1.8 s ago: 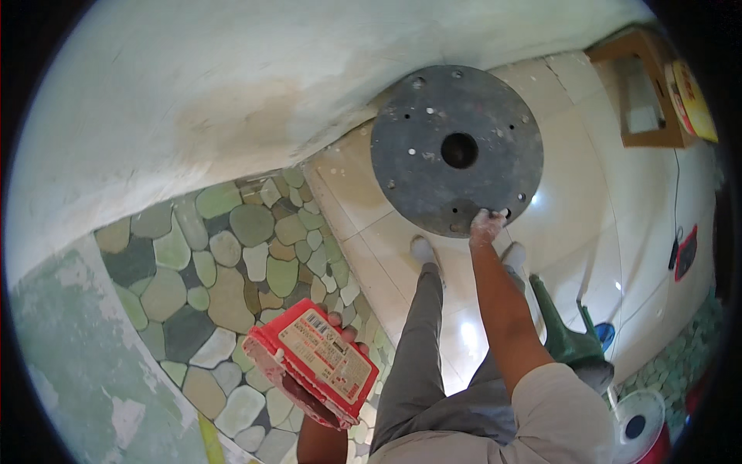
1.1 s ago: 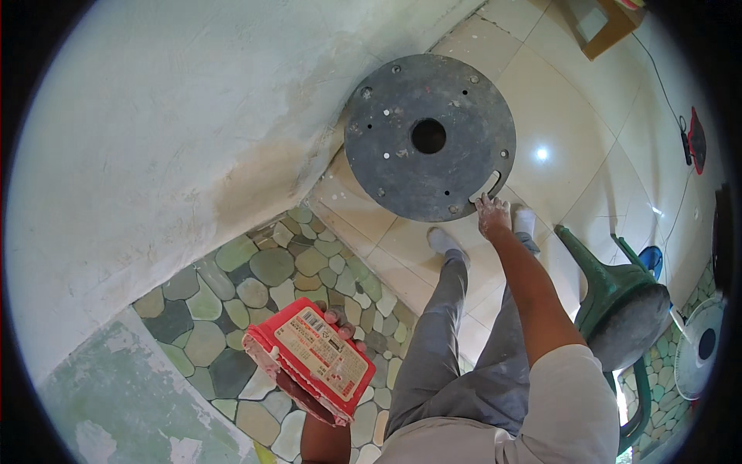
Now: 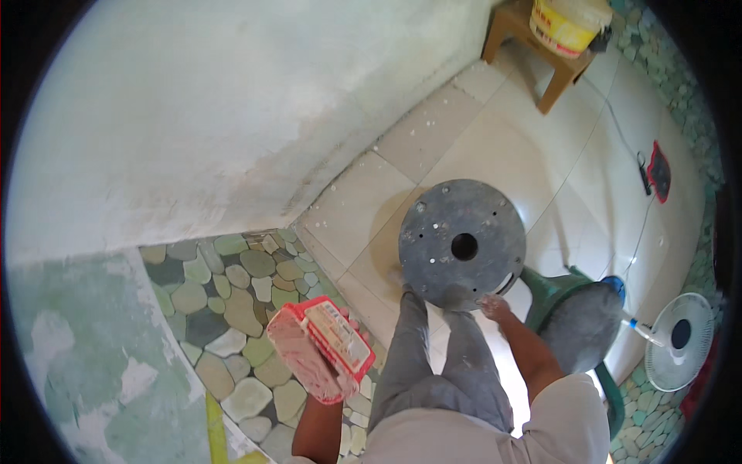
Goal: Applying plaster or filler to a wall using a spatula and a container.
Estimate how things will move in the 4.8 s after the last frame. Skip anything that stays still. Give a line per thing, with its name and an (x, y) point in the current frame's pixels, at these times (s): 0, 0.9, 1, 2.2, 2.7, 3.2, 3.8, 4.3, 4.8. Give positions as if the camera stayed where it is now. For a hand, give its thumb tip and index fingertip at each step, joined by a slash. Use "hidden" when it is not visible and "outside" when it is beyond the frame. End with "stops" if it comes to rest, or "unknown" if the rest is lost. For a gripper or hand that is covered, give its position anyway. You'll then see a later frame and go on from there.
red plastic filler container: (321, 349) (239, 402) (240, 397) (205, 211) (221, 147) (233, 110) (219, 98) (218, 97) (231, 95)
red plastic spatula: (319, 354) (236, 413) (232, 415) (167, 201) (188, 111) (176, 85) (186, 80) (182, 90) (264, 60)
left hand: (298, 330)/(336, 310) (213, 407)/(214, 365) (209, 403)/(213, 360) (169, 224)/(188, 189) (177, 147)/(210, 118) (180, 109)/(217, 86) (170, 95)/(210, 70) (170, 95)/(216, 72) (200, 82)/(240, 65)
right hand: (478, 305)/(480, 301) (242, 416)/(241, 402) (238, 419)/(237, 405) (181, 207)/(175, 190) (205, 122)/(198, 105) (187, 93)/(187, 84) (182, 104)/(188, 93) (174, 107)/(194, 94) (262, 81)/(280, 71)

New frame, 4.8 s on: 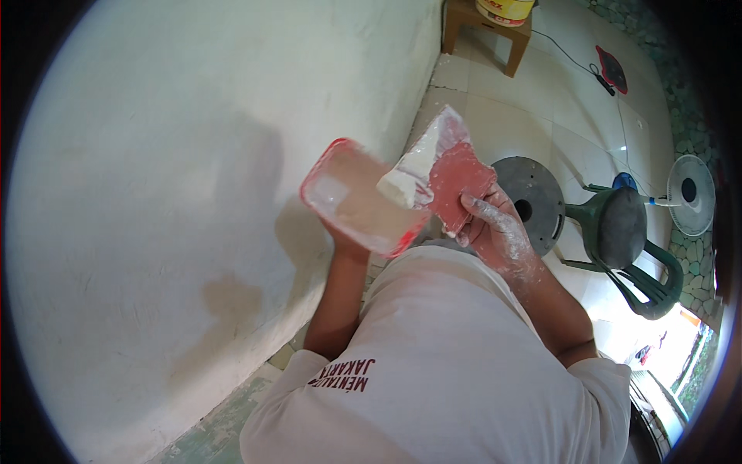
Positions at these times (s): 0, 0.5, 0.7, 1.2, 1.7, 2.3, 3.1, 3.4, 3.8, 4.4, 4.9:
red plastic filler container: (362, 198) (352, 219) (366, 219) (391, 202) (382, 204) (379, 204) (399, 164) (394, 172) (391, 174) (392, 169) (396, 160)
red plastic spatula: (443, 172) (525, 146) (515, 141) (458, 146) (390, 123) (395, 144) (393, 114) (413, 104) (374, 132) (371, 141) (404, 109)
left hand: (315, 195)/(345, 164) (330, 199)/(360, 177) (342, 199)/(371, 177) (371, 187)/(400, 174) (369, 192)/(386, 187) (346, 189)/(394, 186) (372, 147)/(411, 148) (362, 154)/(410, 154) (367, 155)/(403, 156) (365, 151)/(407, 153) (365, 144)/(414, 145)
right hand: (470, 197)/(461, 180) (539, 159)/(532, 146) (528, 153)/(521, 142) (463, 153)/(462, 149) (393, 119)/(391, 117) (399, 138)/(397, 139) (396, 108)/(391, 109) (414, 102)/(410, 103) (376, 128)/(375, 130) (372, 129)/(375, 133) (405, 105)/(403, 108)

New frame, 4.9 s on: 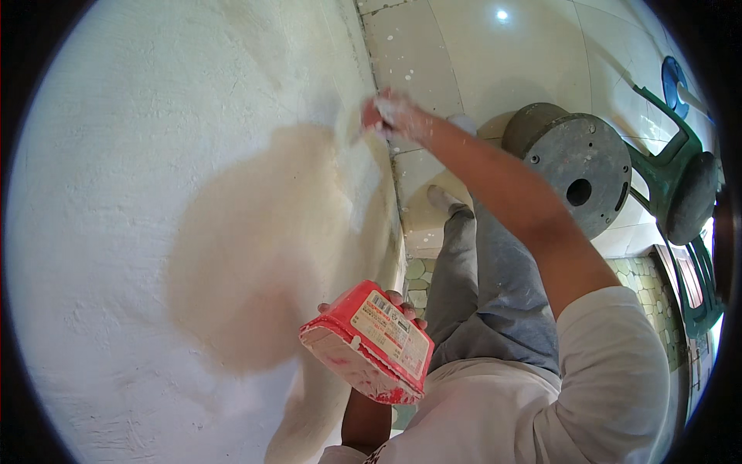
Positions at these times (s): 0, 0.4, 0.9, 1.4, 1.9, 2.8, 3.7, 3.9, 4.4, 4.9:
red plastic filler container: (369, 342) (366, 344) (367, 345) (365, 341) (360, 350) (369, 340) (294, 321) (284, 343) (289, 321) (311, 325)
red plastic spatula: (368, 118) (348, 136) (355, 142) (360, 111) (329, 69) (424, 40) (272, 444) (269, 437) (279, 415) (279, 374)
left hand: (319, 309)/(388, 297) (318, 309)/(383, 298) (317, 310)/(387, 299) (314, 301)/(386, 287) (333, 321)/(374, 294) (337, 318)/(385, 285) (257, 337)/(248, 297) (253, 359)/(238, 317) (255, 349)/(238, 301) (284, 342)/(266, 304)
right hand: (366, 110)/(365, 118) (350, 125)/(348, 126) (353, 129)/(353, 133) (362, 114)/(358, 112) (330, 79)/(330, 80) (462, 46)/(441, 39) (309, 461)/(293, 455) (307, 453)/(287, 447) (311, 431)/(292, 417) (303, 395)/(296, 372)

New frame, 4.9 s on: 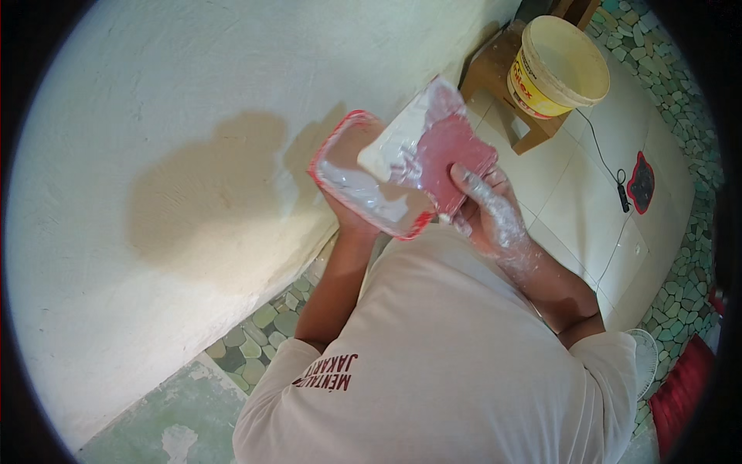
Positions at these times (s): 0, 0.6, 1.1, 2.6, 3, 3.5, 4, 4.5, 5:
red plastic filler container: (369, 176) (307, 259) (301, 261) (342, 229) (345, 228) (351, 229) stops
red plastic spatula: (431, 147) (536, 122) (516, 147) (371, 159) (391, 159) (394, 155) (382, 139) (376, 150) (395, 145)
left hand: (330, 166)/(350, 135) (284, 241)/(319, 216) (280, 236)/(316, 220) (323, 195)/(361, 214) (329, 196)/(367, 214) (333, 198)/(372, 216) stops
right hand: (463, 163)/(453, 155) (549, 140)/(544, 132) (525, 161)/(518, 156) (376, 154)/(374, 154) (392, 154)/(390, 155) (393, 155)/(389, 157) (387, 135)/(384, 135) (381, 140)/(376, 145) (393, 143)/(390, 145)

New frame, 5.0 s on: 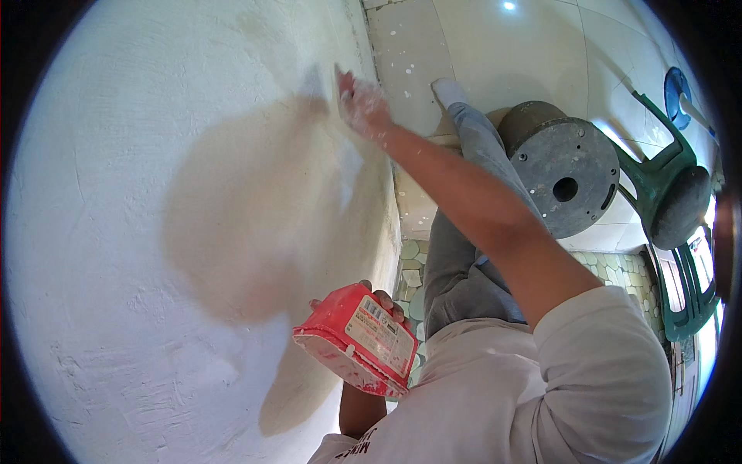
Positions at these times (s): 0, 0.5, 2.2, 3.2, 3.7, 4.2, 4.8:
red plastic filler container: (357, 340) (359, 339) (317, 297) hidden hidden hidden (313, 366)
red plastic spatula: (344, 86) (352, 109) (306, 390) outside outside outside (366, 418)
left hand: (319, 305)/(371, 293) (320, 301)/(374, 289) (289, 298)/(287, 248) unknown
right hand: (337, 90)/(340, 89) (358, 120)/(354, 112) (375, 439)/(360, 404) outside outside outside (424, 444)/(402, 412)

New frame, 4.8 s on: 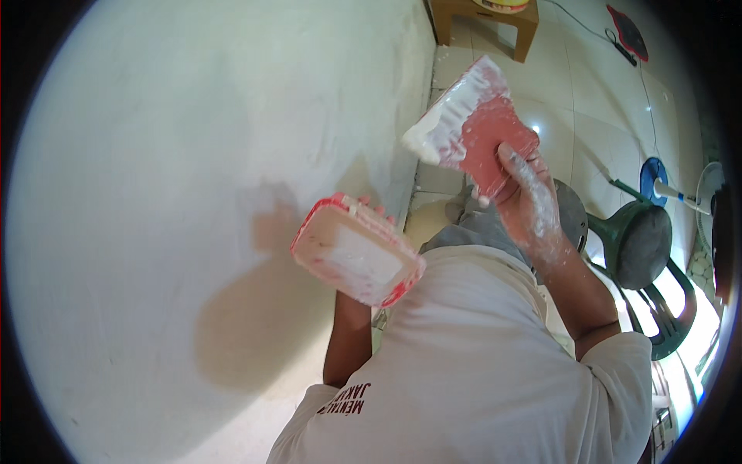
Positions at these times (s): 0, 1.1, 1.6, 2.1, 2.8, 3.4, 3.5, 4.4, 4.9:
red plastic filler container: (357, 251) hidden hidden hidden hidden hidden hidden (461, 216) (401, 216)
red plastic spatula: (475, 130) (439, 134) (436, 83) (404, 69) (401, 59) (395, 62) (429, 61) (609, 208) (629, 222)
right hand: (506, 151)/(490, 138) (439, 130)/(435, 133) (434, 81)/(436, 87) (405, 68)/(405, 71) (404, 65)/(410, 68) (402, 60)/(400, 62) (435, 62)/(431, 63) (618, 228)/(614, 217) (646, 245)/(640, 225)

